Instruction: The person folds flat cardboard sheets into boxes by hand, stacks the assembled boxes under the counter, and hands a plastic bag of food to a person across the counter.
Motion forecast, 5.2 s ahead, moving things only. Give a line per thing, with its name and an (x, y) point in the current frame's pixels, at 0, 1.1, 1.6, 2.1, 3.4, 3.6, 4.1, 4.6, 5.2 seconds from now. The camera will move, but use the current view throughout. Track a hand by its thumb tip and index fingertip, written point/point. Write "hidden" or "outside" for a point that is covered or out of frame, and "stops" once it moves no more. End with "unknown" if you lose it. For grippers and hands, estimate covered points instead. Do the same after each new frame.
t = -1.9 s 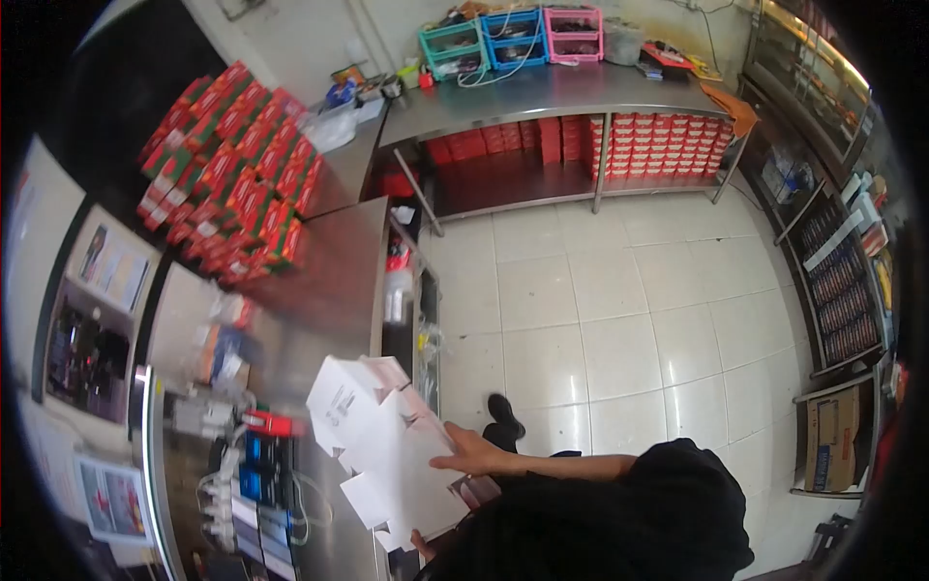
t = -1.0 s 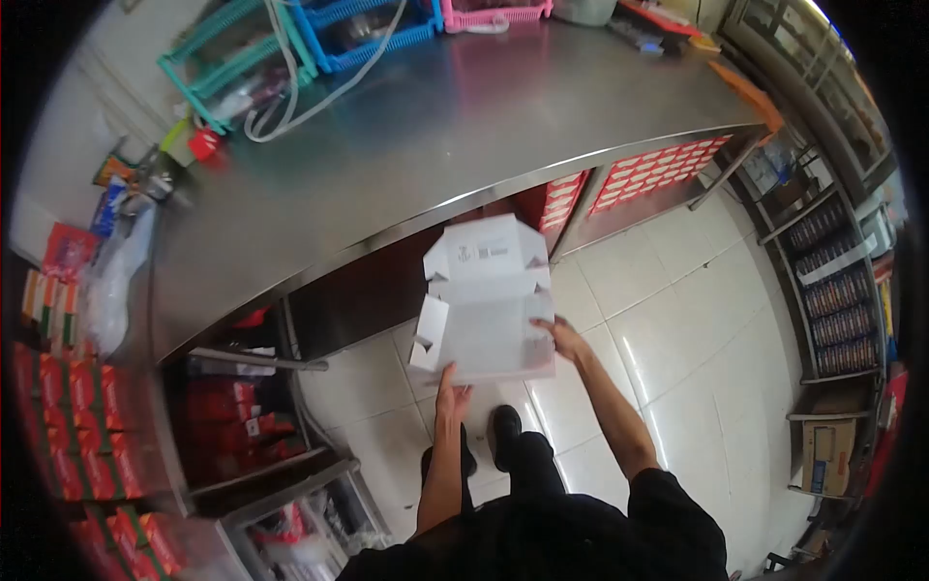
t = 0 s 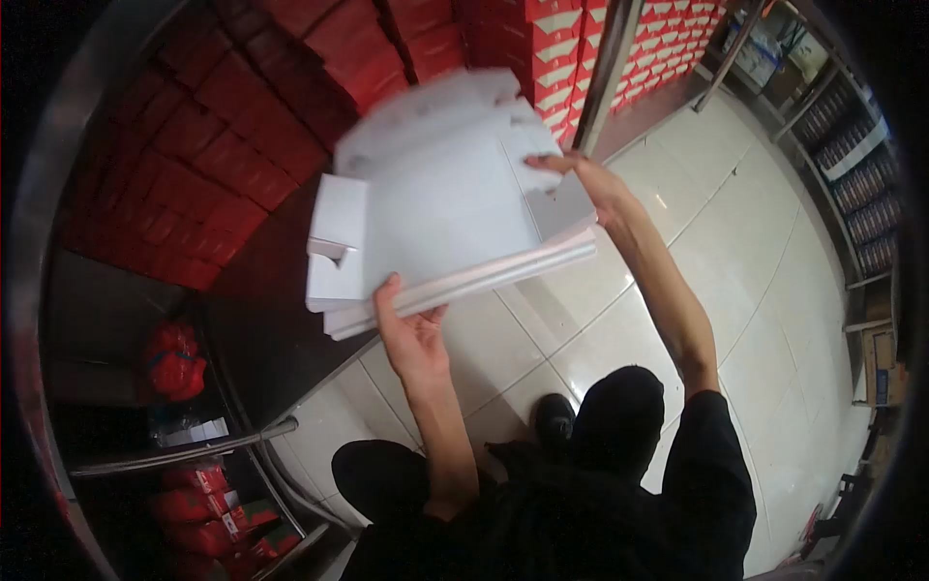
stack of flat white cardboard sheets: (447, 203) (405, 252) stops
red cardboard food box: hidden (481, 218) (461, 180) (378, 252) (296, 362) (299, 376) (310, 368) (325, 370) (317, 256)
left hand: (390, 282)/(397, 266) (514, 256)/(518, 268) (457, 175)/(466, 166) (393, 274)/(389, 237) (276, 365)/(282, 365) (287, 364)/(291, 366) (294, 364)/(295, 373) (309, 362)/(303, 373) (266, 333)/(271, 320)
right hand: (533, 162)/(524, 160) (548, 206)/(553, 197) (517, 214)/(502, 171) (452, 324)/(429, 277) (299, 318)/(297, 305) (302, 358)/(299, 348) (312, 335)/(315, 326) (322, 350)/(320, 335) (378, 185)/(404, 176)

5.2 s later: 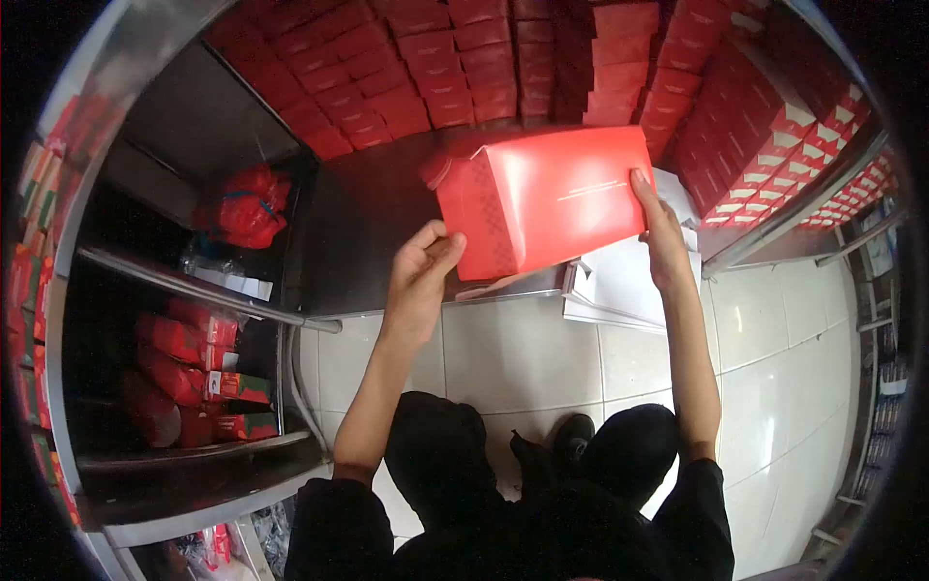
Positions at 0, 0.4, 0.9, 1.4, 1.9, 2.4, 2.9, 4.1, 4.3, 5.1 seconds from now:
red cardboard food box: (544, 200) (476, 240) (425, 232) (403, 290) (371, 297) (404, 325) (383, 272) (430, 236) (451, 243) (460, 270)
left hand: (457, 238)/(464, 228) (463, 263)/(478, 235) (448, 257)/(456, 261) (405, 312)/(405, 308) (379, 326)/(381, 320) (387, 302)/(380, 310) (410, 307)/(381, 275) (390, 220)/(365, 217) (396, 244)/(391, 239) (402, 269)/(414, 270)
right hand: (632, 180)/(634, 183) (502, 303)/(499, 283) (456, 251)/(443, 226) (426, 281)/(426, 263) (418, 330)/(394, 319) (401, 287)/(407, 257) (422, 295)/(428, 295) (455, 204)/(458, 185) (491, 206)/(487, 196) (496, 240)/(504, 252)

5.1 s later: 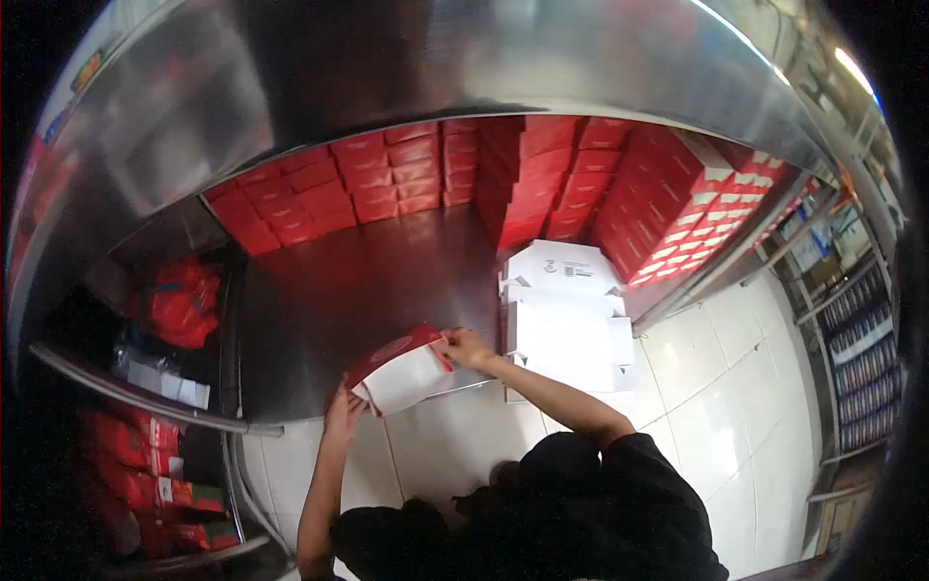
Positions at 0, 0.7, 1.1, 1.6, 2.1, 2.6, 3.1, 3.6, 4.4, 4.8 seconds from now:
red cardboard food box: (401, 372) (399, 376) (397, 377) (395, 377) (409, 386) (372, 419) (384, 438) (396, 430) (398, 347) (412, 354)
left hand: (343, 376)/(354, 375) (342, 377)/(351, 375) (343, 378)/(353, 376) (350, 386)/(356, 381) (357, 424)/(359, 397) (385, 452)/(360, 421) (367, 414)/(352, 384) (372, 415)/(351, 394) (349, 354)/(362, 355) (394, 366)/(387, 338)
right hand: (433, 340)/(440, 350) (435, 331)/(435, 352) (431, 334)/(432, 353) (435, 337)/(429, 350) (428, 366)/(416, 337) (442, 455)/(393, 399) (420, 422)/(390, 356) (423, 419)/(410, 383) (436, 321)/(444, 321) (433, 345)/(423, 313)

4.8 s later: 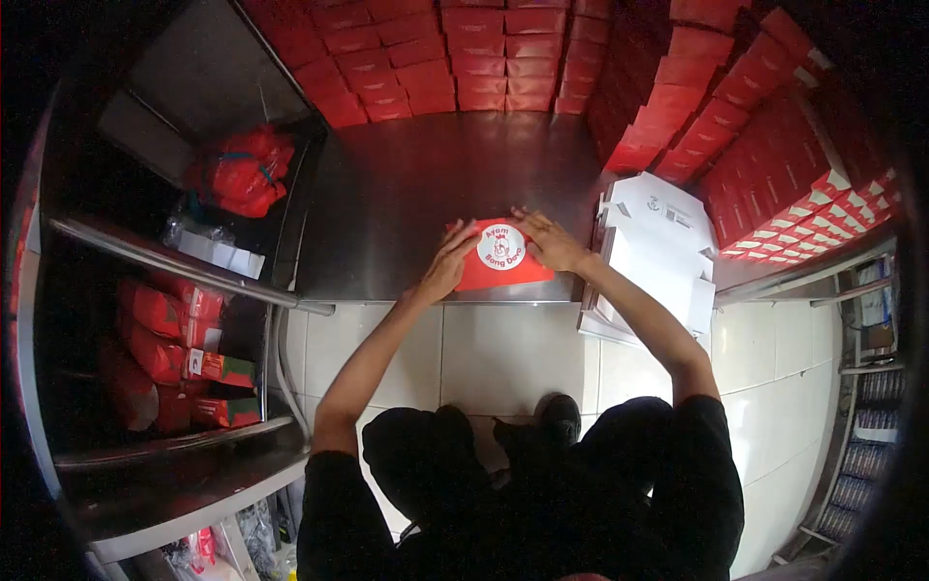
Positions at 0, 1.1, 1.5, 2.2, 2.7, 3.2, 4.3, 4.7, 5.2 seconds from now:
red cardboard food box: (498, 253) (552, 159) (582, 131) stops
red cardboard food box: hidden hidden hidden (669, 280) (655, 277) (644, 273) (400, 220) (341, 226) (478, 272)
left hand: (474, 262)/(473, 230) (455, 257)/(440, 219) (466, 261)/(451, 223) (646, 276)/(642, 276) (687, 307)/(674, 309) (665, 298)/(658, 310) (498, 299)/(508, 266) (404, 279)/(428, 252) (427, 268)/(437, 284)
right hand: (521, 249)/(518, 213) (524, 195)/(535, 171) (559, 149)/(564, 136) (700, 326)/(719, 318) (688, 325)/(694, 324) (692, 328)/(693, 326) (546, 368)/(557, 299) (468, 247)/(453, 206) (513, 196)/(508, 184)

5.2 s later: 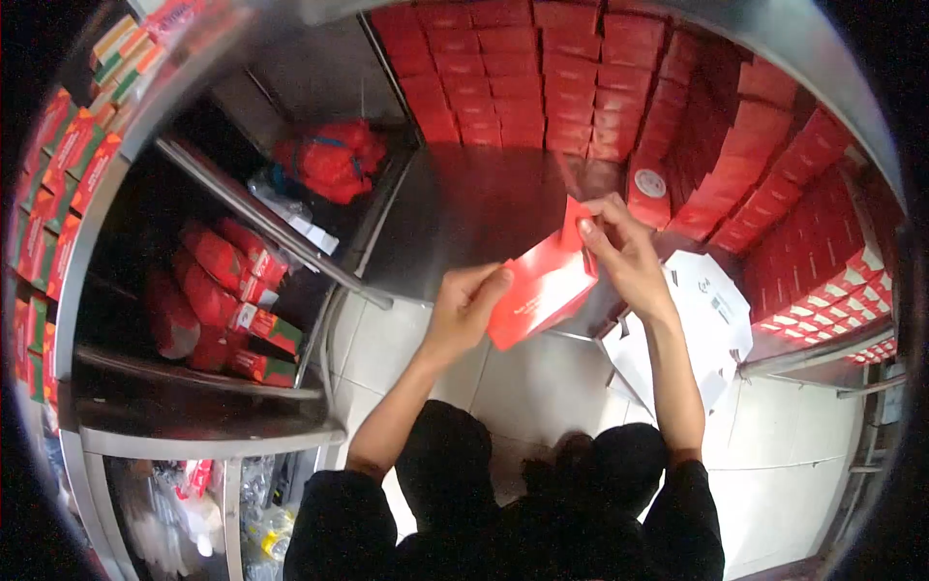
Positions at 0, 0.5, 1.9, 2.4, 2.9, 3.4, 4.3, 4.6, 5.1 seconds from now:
red cardboard food box: (544, 283) (538, 271) (501, 257) (516, 308) (518, 293) (505, 261) (526, 289) (525, 288) (519, 293)
left hand: (506, 270)/(508, 287) (454, 242)/(462, 232) (522, 296)/(522, 292) (508, 326)/(492, 320) (506, 334)/(497, 327) (430, 214)/(422, 187) (469, 259)/(479, 275) (475, 275)/(481, 279) (499, 323)/(500, 273)
right hand: (583, 228)/(581, 218) (584, 280)/(598, 231) (544, 310)/(541, 281) (558, 306)/(544, 286) (543, 323)/(545, 320) (583, 252)/(605, 191) (573, 280)/(573, 270) (567, 281)/(565, 280) (551, 322)/(540, 273)

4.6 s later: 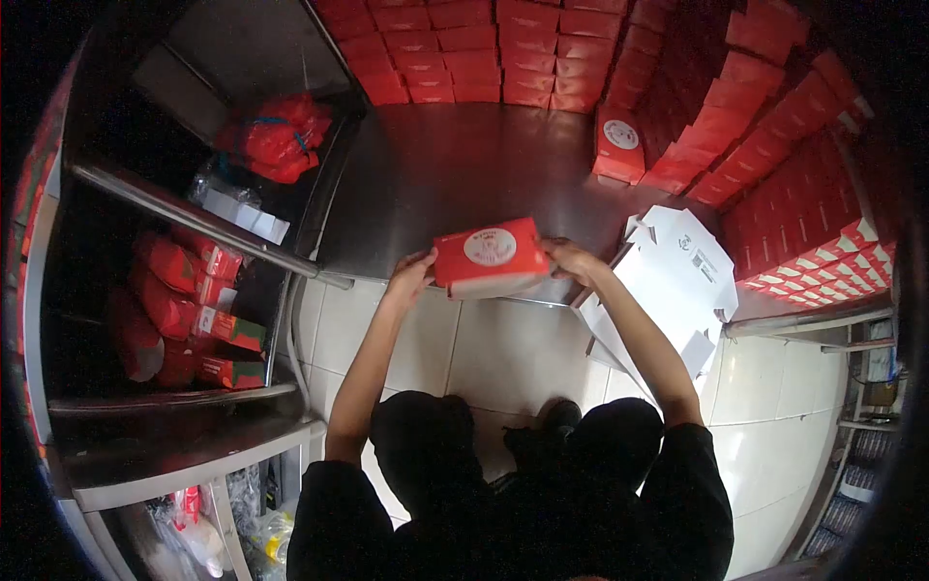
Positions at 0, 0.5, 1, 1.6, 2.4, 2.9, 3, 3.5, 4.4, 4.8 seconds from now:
red cardboard food box: (491, 257) (484, 265) (482, 255) (580, 120) (632, 130) stops
red cardboard food box: hidden hidden hidden hidden (681, 303) (667, 303) (669, 305) (665, 306) (674, 177) (628, 273)
left hand: (434, 248)/(441, 250) (465, 298)/(461, 244) (459, 288)/(465, 256) (383, 256)/(369, 225) (563, 249)/(562, 221) (696, 359)/(679, 350) (705, 368)/(683, 350) (694, 325)/(691, 324) (689, 273)/(689, 268) (565, 263)/(547, 271)
right hand: (536, 246)/(534, 244) (522, 292)/(506, 240) (525, 280)/(514, 265) (564, 169)/(593, 132) (677, 242)/(702, 239) (703, 355)/(700, 362) (722, 362)/(703, 363) (693, 368)/(695, 368) (750, 269)/(754, 208) (657, 261)/(663, 239)

